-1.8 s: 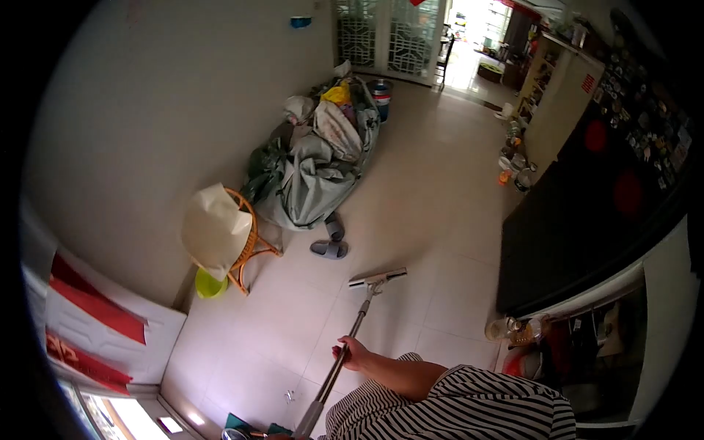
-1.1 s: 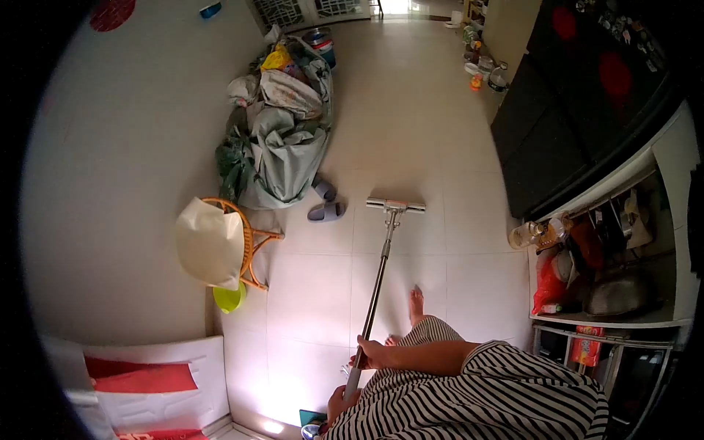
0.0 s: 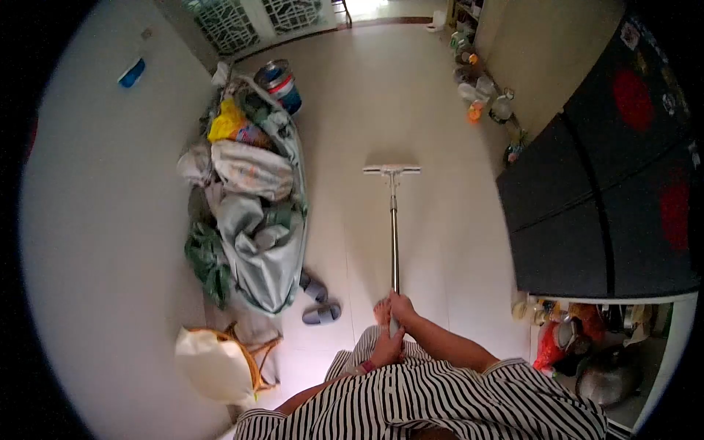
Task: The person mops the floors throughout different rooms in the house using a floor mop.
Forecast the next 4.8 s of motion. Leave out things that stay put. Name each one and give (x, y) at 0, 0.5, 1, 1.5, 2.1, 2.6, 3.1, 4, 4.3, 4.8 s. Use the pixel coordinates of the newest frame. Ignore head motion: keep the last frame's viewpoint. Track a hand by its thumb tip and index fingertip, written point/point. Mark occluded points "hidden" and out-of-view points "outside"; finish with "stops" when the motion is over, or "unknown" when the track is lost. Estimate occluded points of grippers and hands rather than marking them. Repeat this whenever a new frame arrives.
sponge mop with metal handle: (395, 236) (393, 110) (390, 45) (386, 14) outside outside outside outside outside outside
left hand: (404, 330)/(401, 332) (407, 164)/(406, 176) (407, 60)/(406, 67) (397, 22)/(397, 27) outside outside outside outside outside outside
right hand: (391, 288)/(389, 300) (392, 150)/(392, 161) (394, 69)/(393, 77) (387, 28)/(387, 34) (377, 2)/(377, 5) outside outside outside outside outside

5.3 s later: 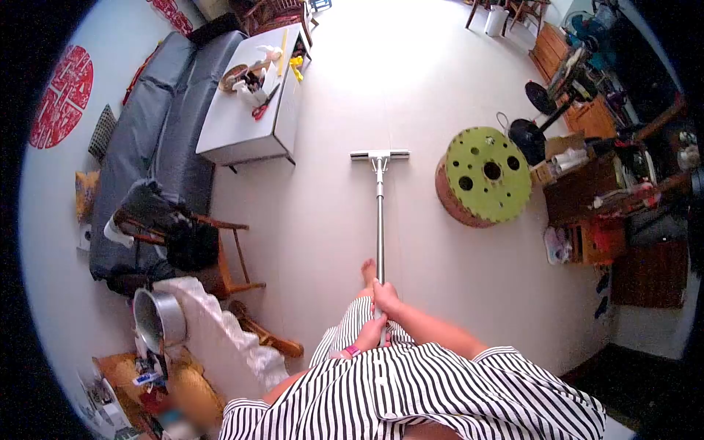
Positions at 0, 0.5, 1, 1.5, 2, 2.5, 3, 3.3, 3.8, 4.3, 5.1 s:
sponge mop with metal handle: (381, 224) (375, 107) (371, 63) (346, 73) (283, 124) (291, 87) (310, 46) (308, 63) (325, 46) (338, 23) outside
left hand: (384, 314)/(389, 326) (383, 163)/(387, 175) (383, 90)/(382, 97) (344, 119)/(341, 123) (251, 192)/(251, 197) (262, 133)/(261, 137) (291, 73)/(289, 76) (279, 99)/(279, 104) (313, 73)/(310, 76) (333, 39)/(330, 42) outside
right hand: (374, 280)/(373, 290) (373, 147)/(373, 162) (370, 99)/(374, 104) (338, 109)/(342, 112) (265, 166)/(269, 170) (277, 122)/(280, 126) (301, 74)/(302, 78) (293, 92)/(295, 95) (316, 73)/(318, 76) (330, 44)/(332, 47) outside

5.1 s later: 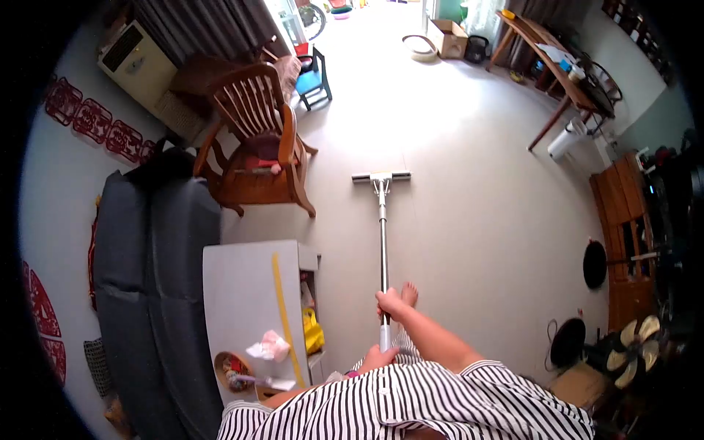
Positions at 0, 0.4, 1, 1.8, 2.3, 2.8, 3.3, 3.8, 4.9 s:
sponge mop with metal handle: (384, 242) (381, 152) (365, 67) (356, 23) (350, 13) (359, 32) (355, 25) (374, 58) (390, 56)
left hand: (398, 350)/(394, 357) (401, 230)/(398, 241) (379, 92)/(378, 99) (369, 24)/(369, 27) (362, 17)/(361, 21) (381, 16)/(381, 22) (384, 25)/(385, 31) (393, 29)/(391, 34) (410, 40)/(407, 52)
right hand: (378, 296)/(380, 301) (379, 206)/(379, 206) (365, 96)/(367, 99) (358, 43)/(359, 45) (352, 26)/(355, 24) (368, 45)/(369, 51) (364, 38)/(367, 39) (387, 74)/(388, 78) (393, 62)/(399, 63)

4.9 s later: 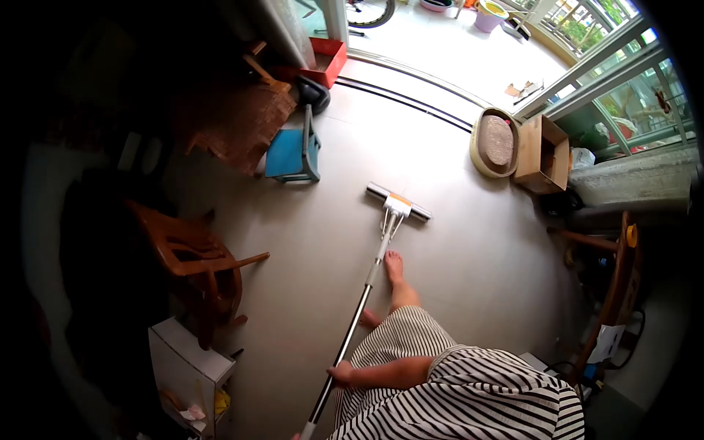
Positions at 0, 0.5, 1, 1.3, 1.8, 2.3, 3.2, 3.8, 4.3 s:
sponge mop with metal handle: (364, 297) (424, 195) (431, 256) (433, 288) (407, 342) (505, 296) (467, 336) (531, 333) (473, 351)
left hand: outside/(309, 437) (402, 316)/(390, 308) unknown
right hand: (328, 369)/(332, 378) (408, 229)/(411, 237) unknown

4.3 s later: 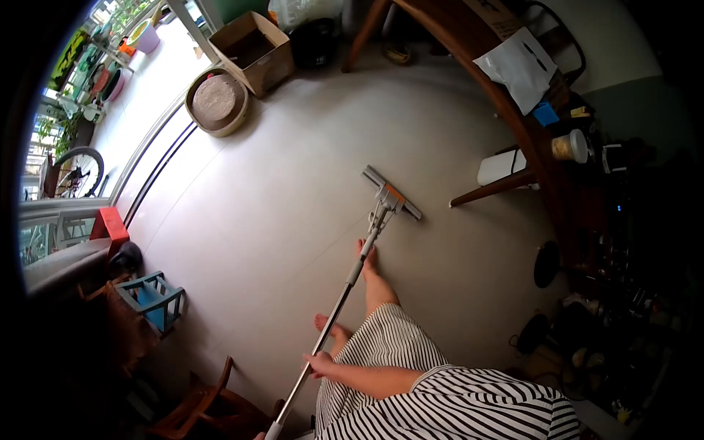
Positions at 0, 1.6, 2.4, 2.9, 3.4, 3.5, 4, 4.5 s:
sponge mop with metal handle: (347, 290) hidden (496, 326) (419, 384) (501, 383) (497, 385) (335, 374) hidden

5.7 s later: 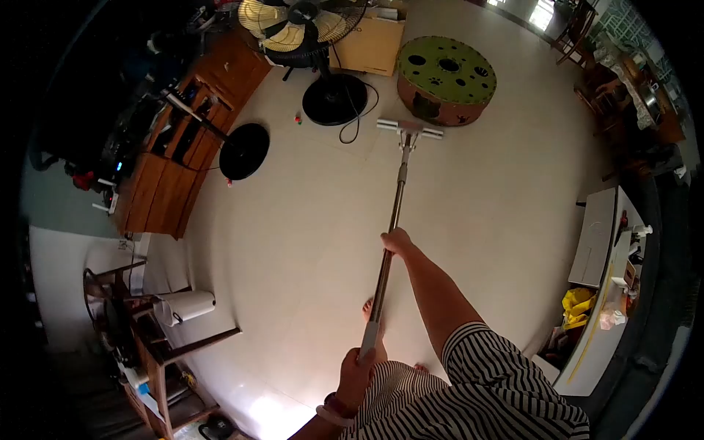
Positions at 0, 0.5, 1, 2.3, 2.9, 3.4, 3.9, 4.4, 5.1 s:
sponge mop with metal handle: (396, 211) (379, 272) (516, 158) (545, 30) (524, 1) outside outside outside outside
left hand: (373, 353)/(373, 362) (314, 383)/(309, 385) (523, 247)/(512, 255) (572, 47)/(575, 51) (544, 7)/(544, 9) outside outside outside outside
right hand: (383, 237)/(388, 247) (318, 338)/(324, 353) (490, 188)/(487, 197) (542, 38)/(544, 44) (522, 10)/(524, 15) outside outside/(507, 3) outside outside

